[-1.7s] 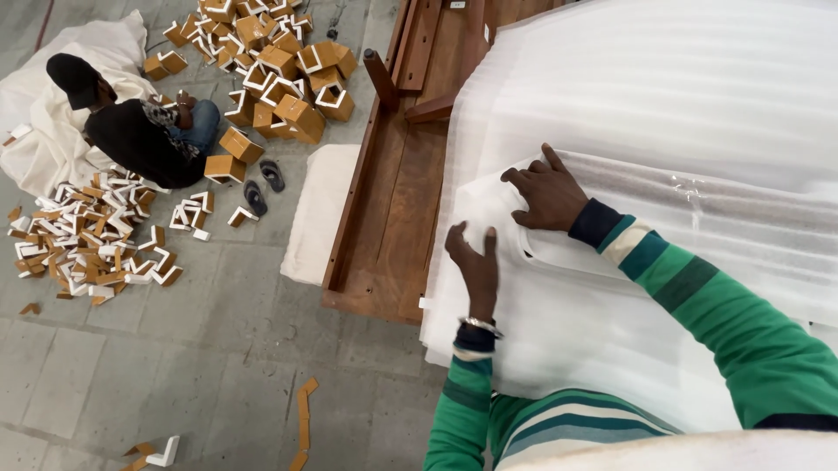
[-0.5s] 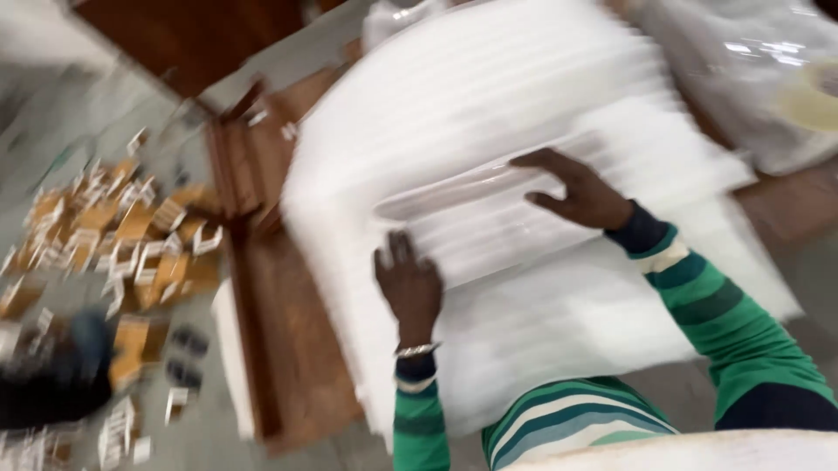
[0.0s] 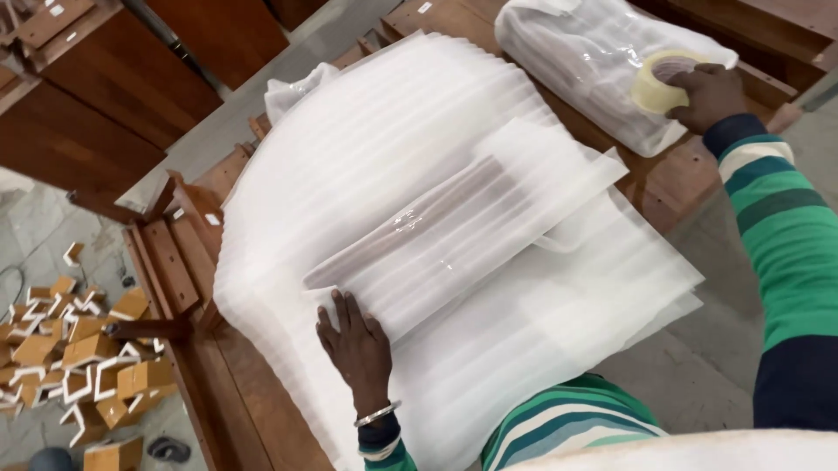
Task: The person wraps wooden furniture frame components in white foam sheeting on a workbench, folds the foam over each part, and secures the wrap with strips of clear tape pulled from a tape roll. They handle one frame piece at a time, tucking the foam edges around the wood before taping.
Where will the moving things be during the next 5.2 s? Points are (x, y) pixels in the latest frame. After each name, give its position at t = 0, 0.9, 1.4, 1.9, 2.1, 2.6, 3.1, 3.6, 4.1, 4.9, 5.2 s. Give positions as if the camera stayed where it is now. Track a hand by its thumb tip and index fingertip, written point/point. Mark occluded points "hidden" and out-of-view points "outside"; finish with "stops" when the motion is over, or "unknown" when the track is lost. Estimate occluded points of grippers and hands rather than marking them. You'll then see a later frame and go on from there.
clear tape roll: (668, 81) (283, 315) (277, 324) (271, 328) (271, 334) (291, 319) (289, 319) (295, 301) (444, 221) (432, 198) (432, 198)
left hand: (366, 314)/(349, 294) (407, 285)/(367, 279) (281, 323)/(290, 310) (283, 319)/(296, 316) (302, 311)/(315, 311) (333, 302)/(344, 305) (315, 311)/(316, 299) (368, 308)/(299, 298) (396, 289)/(334, 267) (520, 244)/(495, 208) (539, 244)/(511, 219)
right hand: (667, 112)/(668, 79) (309, 292)/(303, 273) (308, 296)/(302, 278) (296, 319)/(287, 294) (278, 323)/(281, 293) (295, 304)/(301, 294) (306, 296)/(307, 292) (315, 297)/(301, 288) (442, 221)/(431, 210) (525, 235)/(516, 227) (494, 182)/(471, 154)

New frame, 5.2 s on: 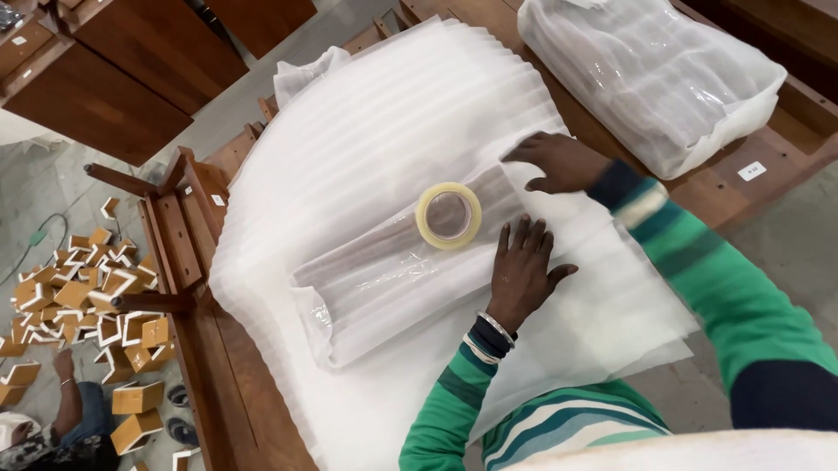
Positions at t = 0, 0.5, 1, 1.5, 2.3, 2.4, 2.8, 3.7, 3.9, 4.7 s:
left hand: (574, 266)/(546, 234) (557, 254)/(547, 236) (524, 215)/(526, 194) (528, 212)/(529, 200) (525, 233)/(531, 218) (526, 235)/(531, 221) (527, 238)/(533, 222) (516, 251)/(516, 235) (499, 246)/(500, 224) (491, 232)/(480, 219)
right hand: (531, 192)/(508, 161) (529, 207)/(522, 180) (546, 233)/(529, 204) (575, 246)/(552, 235) (562, 189)/(561, 200) (564, 195)/(557, 200) (559, 203)/(550, 199) (506, 208)/(504, 203) (496, 192)/(496, 195) (475, 199)/(489, 206)

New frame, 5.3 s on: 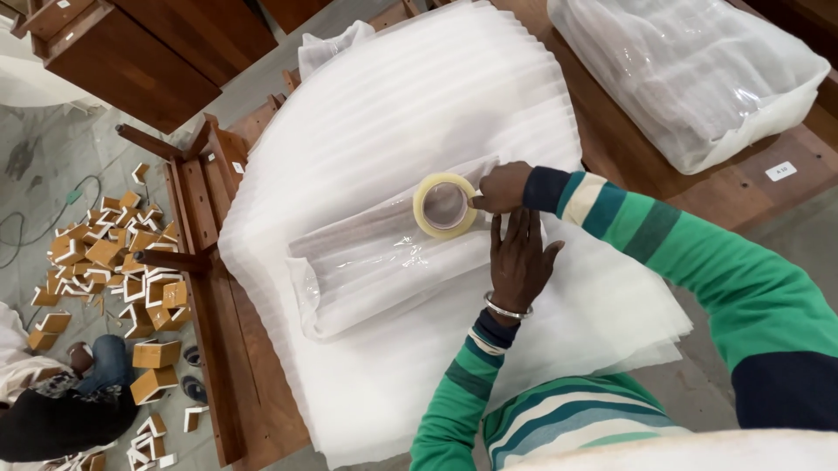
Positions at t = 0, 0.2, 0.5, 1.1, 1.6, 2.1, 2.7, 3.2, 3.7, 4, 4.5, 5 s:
clear tape roll: (445, 205) (445, 205) (445, 210) (480, 198) (567, 195) (572, 201) (583, 203) (603, 200) (609, 209) (615, 208) (631, 204) (618, 193)
left hand: (563, 243)/(535, 206) (554, 249)/(524, 211) (554, 245)/(515, 210) (549, 240)/(513, 212) (550, 240)/(515, 213) (556, 248)/(525, 222) (508, 252)/(463, 222) (555, 205)/(551, 193) (581, 195)/(577, 187) (573, 197)/(574, 194) (568, 199)/(570, 199) (562, 200)/(564, 199)
right hand: (471, 206)/(499, 206) (472, 194)/(499, 197) (434, 184)/(431, 168) (488, 201)/(465, 205) (552, 214)/(538, 210) (553, 211)/(556, 202) (565, 210)/(569, 197) (570, 210)/(565, 183) (584, 206)/(587, 188) (579, 206)/(581, 197) (580, 199)/(575, 197) (579, 213)/(572, 210)

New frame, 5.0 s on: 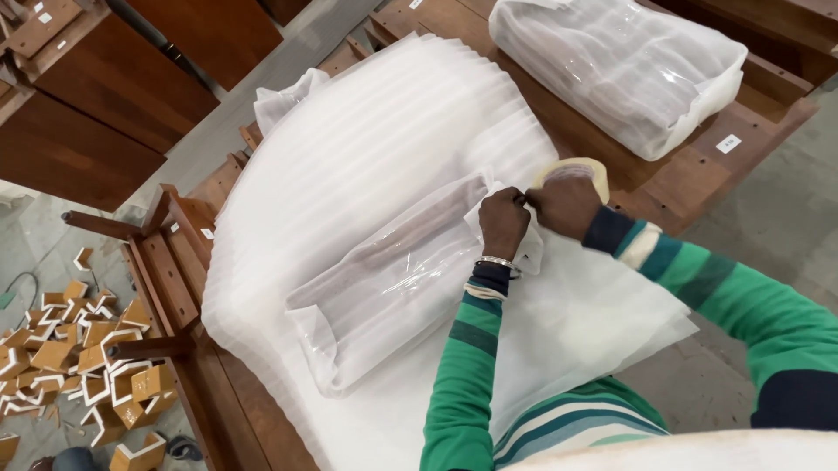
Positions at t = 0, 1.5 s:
clear tape roll: (571, 184) (658, 97)
left hand: (522, 200)/(524, 199) (329, 321)/(292, 327)
right hand: (540, 209)/(534, 207) (516, 220)/(525, 188)

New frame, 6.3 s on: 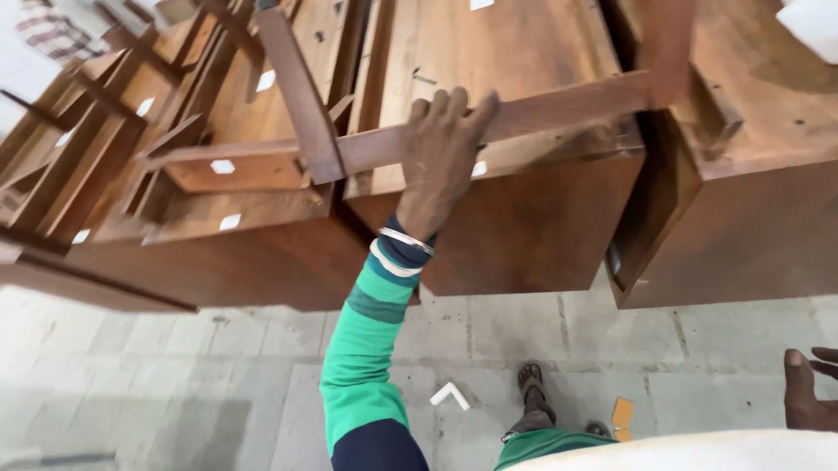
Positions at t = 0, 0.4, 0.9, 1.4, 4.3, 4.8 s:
wooden two-legged frame piece: (491, 120) (488, 218) (427, 344) (494, 298) outside outside
left hand: (475, 134)/(492, 96) (458, 230)/(473, 182) (415, 362)/(415, 328) (472, 314)/(471, 285) outside outside
right hand: (788, 363)/(821, 367) (707, 302)/(741, 283) (506, 295)/(471, 243) (493, 177)/(438, 178) unknown

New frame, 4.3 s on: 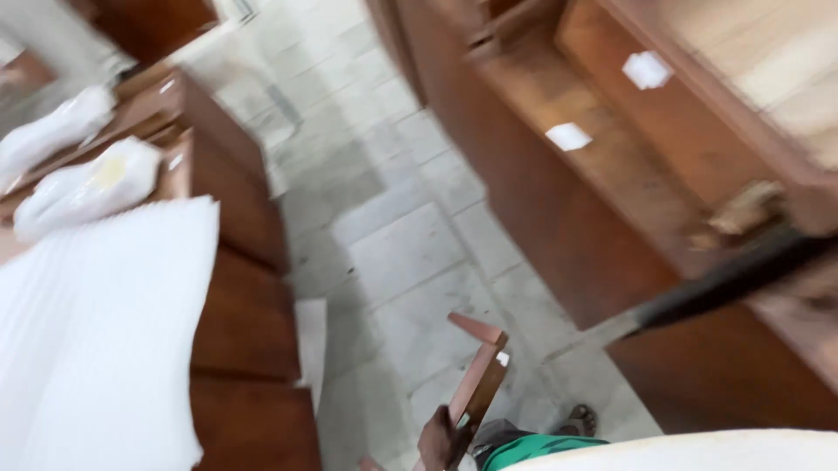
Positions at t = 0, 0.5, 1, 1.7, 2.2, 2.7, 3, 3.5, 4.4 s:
wooden two-legged frame piece: (469, 399) (476, 415) (474, 356) (428, 329) (424, 328) (421, 326) (389, 300) (338, 300) (338, 243)
wooden two-legged frame piece: hidden hidden (552, 66) (345, 92) (302, 96) (307, 110) (320, 114) stops
left hand: (474, 424)/(451, 419) (491, 433)/(469, 422) (485, 364)/(467, 367) (451, 331)/(426, 351) unknown

